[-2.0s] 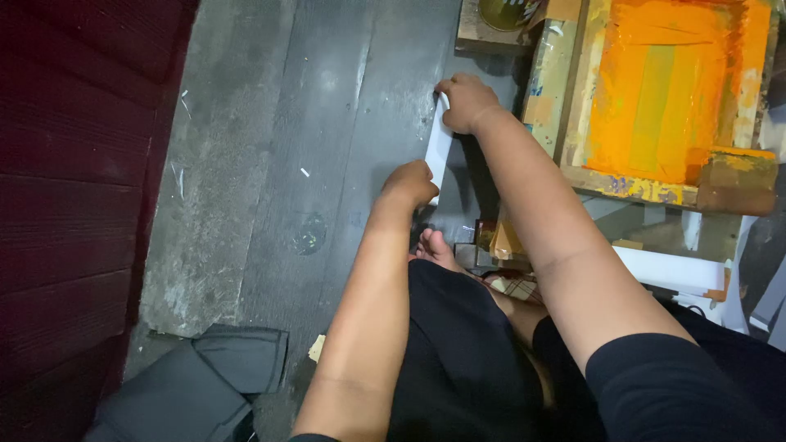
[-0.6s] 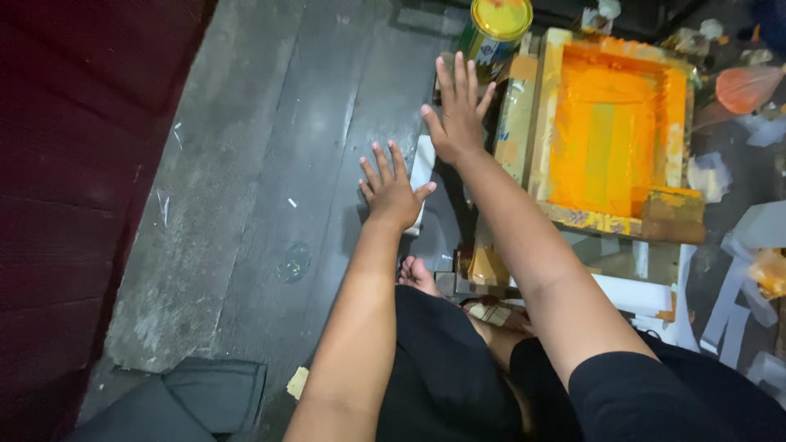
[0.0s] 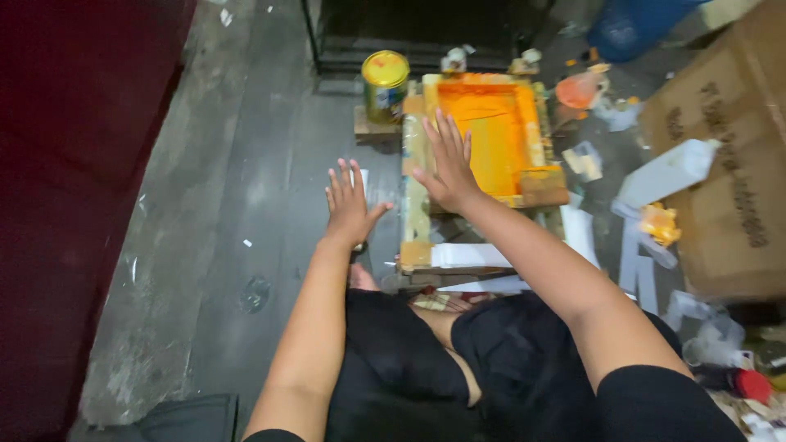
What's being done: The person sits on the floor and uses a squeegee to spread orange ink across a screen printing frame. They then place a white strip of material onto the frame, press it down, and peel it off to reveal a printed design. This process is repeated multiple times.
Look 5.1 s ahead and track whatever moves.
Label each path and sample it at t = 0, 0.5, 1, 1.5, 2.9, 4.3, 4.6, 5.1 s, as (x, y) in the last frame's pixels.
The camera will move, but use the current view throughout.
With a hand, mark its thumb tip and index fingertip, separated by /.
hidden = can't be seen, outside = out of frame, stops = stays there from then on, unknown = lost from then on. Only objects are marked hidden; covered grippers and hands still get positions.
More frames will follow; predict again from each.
translucent white strip: (473, 255) (473, 255) (473, 255) (507, 262) (511, 250) (516, 223) (501, 217) (484, 211)
left hand: (392, 203)/(353, 163) (501, 322)/(503, 240) (489, 294)/(480, 241) (483, 272)/(476, 246) (471, 253)/(467, 236) (472, 228)/(460, 220) (455, 216)/(445, 209) (440, 210)/(430, 203)
right hand: (410, 172)/(423, 119) (571, 240)/(611, 193) (561, 265)/(572, 214) (554, 273)/(548, 247) (566, 258)/(557, 236) (520, 223)/(517, 215) (535, 215)/(535, 215) (547, 210)/(542, 205)

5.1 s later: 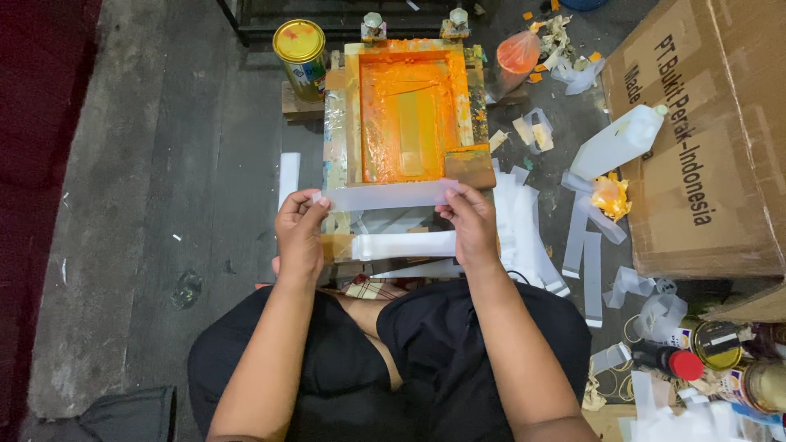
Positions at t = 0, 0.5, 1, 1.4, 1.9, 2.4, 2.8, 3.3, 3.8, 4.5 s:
translucent white strip: (388, 195) (384, 198) (352, 213) (367, 224) (344, 211) (382, 196) (389, 196) (393, 191) (393, 194) (427, 176)
left hand: (328, 200)/(318, 193) (320, 199)/(313, 191) (372, 217)/(375, 193) (393, 231)/(391, 216) (356, 204)/(364, 196) (323, 190)/(336, 190) (332, 195)/(327, 192) (332, 199)/(332, 188) (339, 200)/(333, 188) (385, 228)/(382, 209)
right hand: (448, 193)/(446, 187) (447, 194)/(444, 184) (412, 217)/(406, 201) (394, 232)/(387, 212) (412, 218)/(408, 198) (449, 200)/(448, 185) (453, 196)/(451, 187) (457, 193)/(454, 186) (451, 192)/(457, 183) (468, 139)/(481, 118)

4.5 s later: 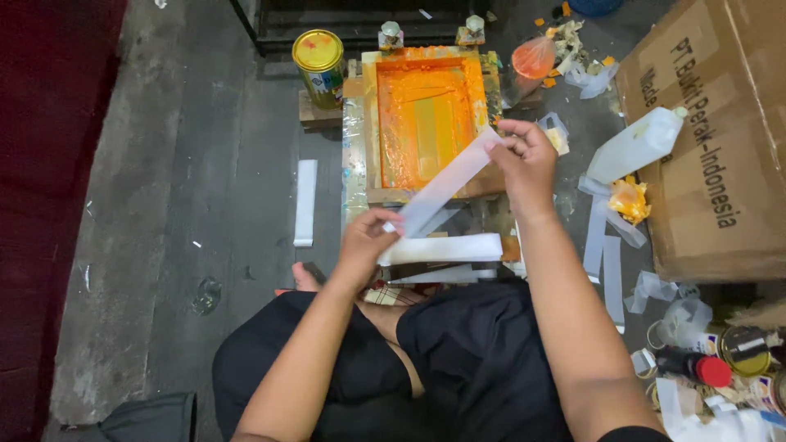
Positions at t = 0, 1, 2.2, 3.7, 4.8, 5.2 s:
translucent white strip: (447, 180) (436, 223) (424, 172) (433, 165) hidden hidden
wooden screen printing frame: (430, 124) (430, 124) (440, 78) (438, 82) (427, 124) (427, 123)
wooden squeegee: (484, 178) (484, 178) (524, 78) (520, 85) (480, 168) (474, 168)
left hand: (406, 233)/(402, 214) (432, 274)/(439, 239) (429, 222)/(422, 197) (455, 227)/(439, 193) (414, 267)/(414, 235) (412, 263)/(415, 235)
right hand: (488, 144)/(501, 123) (468, 204)/(461, 144) (486, 124)/(502, 88) (482, 130)/(500, 97) (470, 203)/(466, 150) (478, 184)/(474, 179)

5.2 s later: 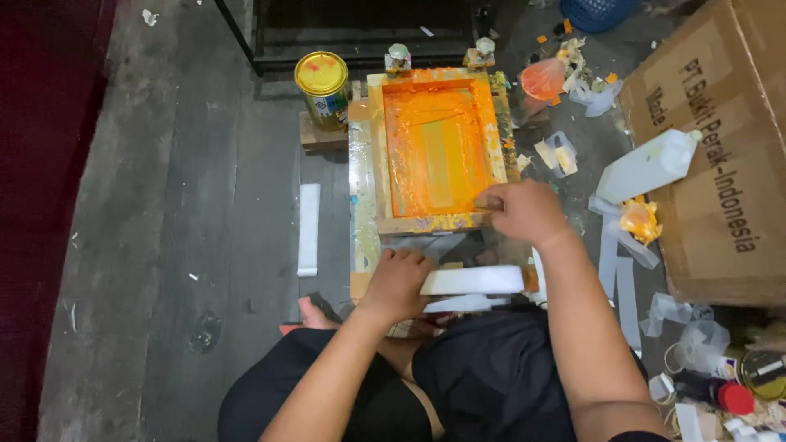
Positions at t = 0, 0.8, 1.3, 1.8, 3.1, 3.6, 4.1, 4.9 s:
wooden squeegee: (494, 203) (440, 167) (445, 203) (433, 144) (431, 141) (435, 168) (441, 198) (430, 146)
left hand: (427, 300)/(429, 270) (424, 289)/(427, 263) (429, 296)/(427, 268) (432, 285)/(424, 259) (435, 297)/(429, 270) (433, 295)/(432, 268) (433, 298)/(431, 267) (436, 292)/(434, 263)
right hand: (495, 216)/(490, 210) (446, 183)/(421, 156) (447, 208)/(442, 210) (432, 154)/(420, 138) (433, 146)/(424, 138) (438, 180)/(424, 159) (446, 200)/(435, 200) (432, 161)/(417, 134)

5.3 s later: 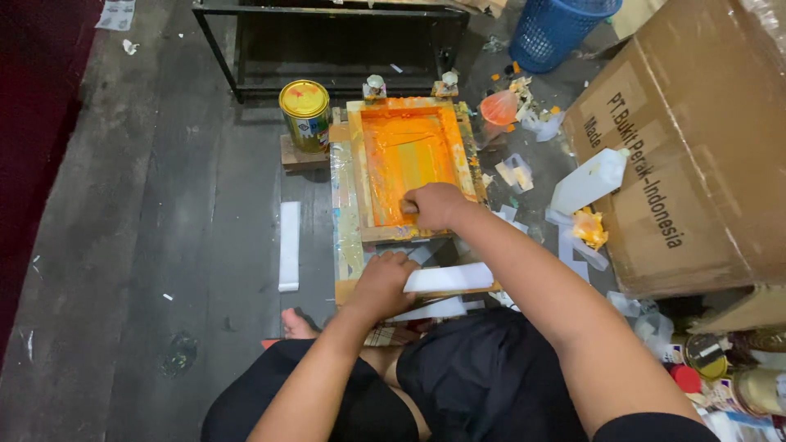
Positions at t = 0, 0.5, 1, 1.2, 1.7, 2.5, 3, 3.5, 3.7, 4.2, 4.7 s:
wooden squeegee: (418, 206) (421, 174) (413, 160) (420, 189) (427, 186) (419, 182) (421, 198) (409, 160) (410, 167) (417, 205) (408, 160)
right hand: (424, 221)/(407, 203) (426, 181)/(416, 178) (422, 172)/(411, 163) (426, 202)/(413, 188) (438, 193)/(423, 191) (429, 192)/(408, 171) (430, 204)/(423, 200) (414, 171)/(405, 164) (416, 178)/(400, 157) (420, 209)/(412, 211) (410, 174)/(406, 160)

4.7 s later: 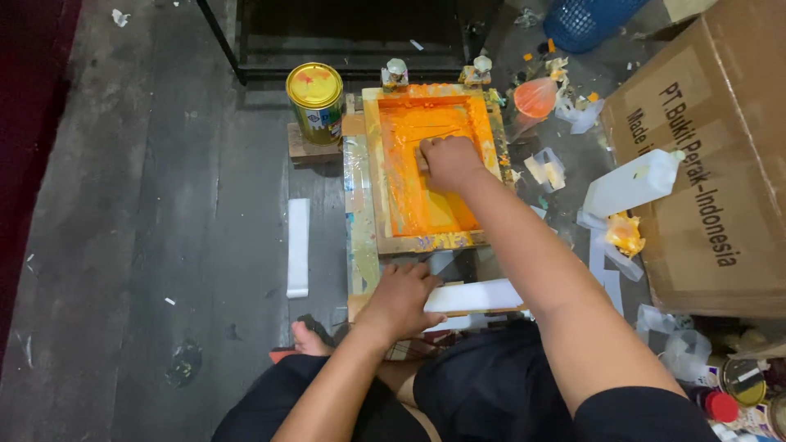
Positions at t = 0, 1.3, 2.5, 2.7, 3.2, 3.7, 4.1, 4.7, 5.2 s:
translucent white strip: hidden hidden hidden hidden hidden hidden (450, 239) (449, 214) (454, 238)
wooden screen printing frame: (435, 167) (435, 167) (435, 167) (435, 167) (435, 167) (437, 165) (446, 152) (450, 139) (447, 147)
wooden squeegee: (431, 158) (428, 164) (505, 220) (500, 221) (500, 223) (504, 218) (538, 182) (553, 162) (549, 174)
left hand: (442, 317)/(437, 287) (443, 323)/(435, 284) (445, 337)/(441, 289) (441, 323)/(439, 289) (440, 317)/(441, 291) (460, 328)/(446, 290) (445, 293)/(440, 268) (449, 256)/(450, 233) (429, 273)/(435, 262)
right hand: (433, 174)/(428, 158) (431, 181)/(419, 152) (510, 241)/(489, 211) (502, 246)/(488, 208) (494, 254)/(477, 206) (493, 249)/(488, 213) (514, 220)/(522, 195) (524, 196)/(541, 168) (519, 209)/(538, 178)

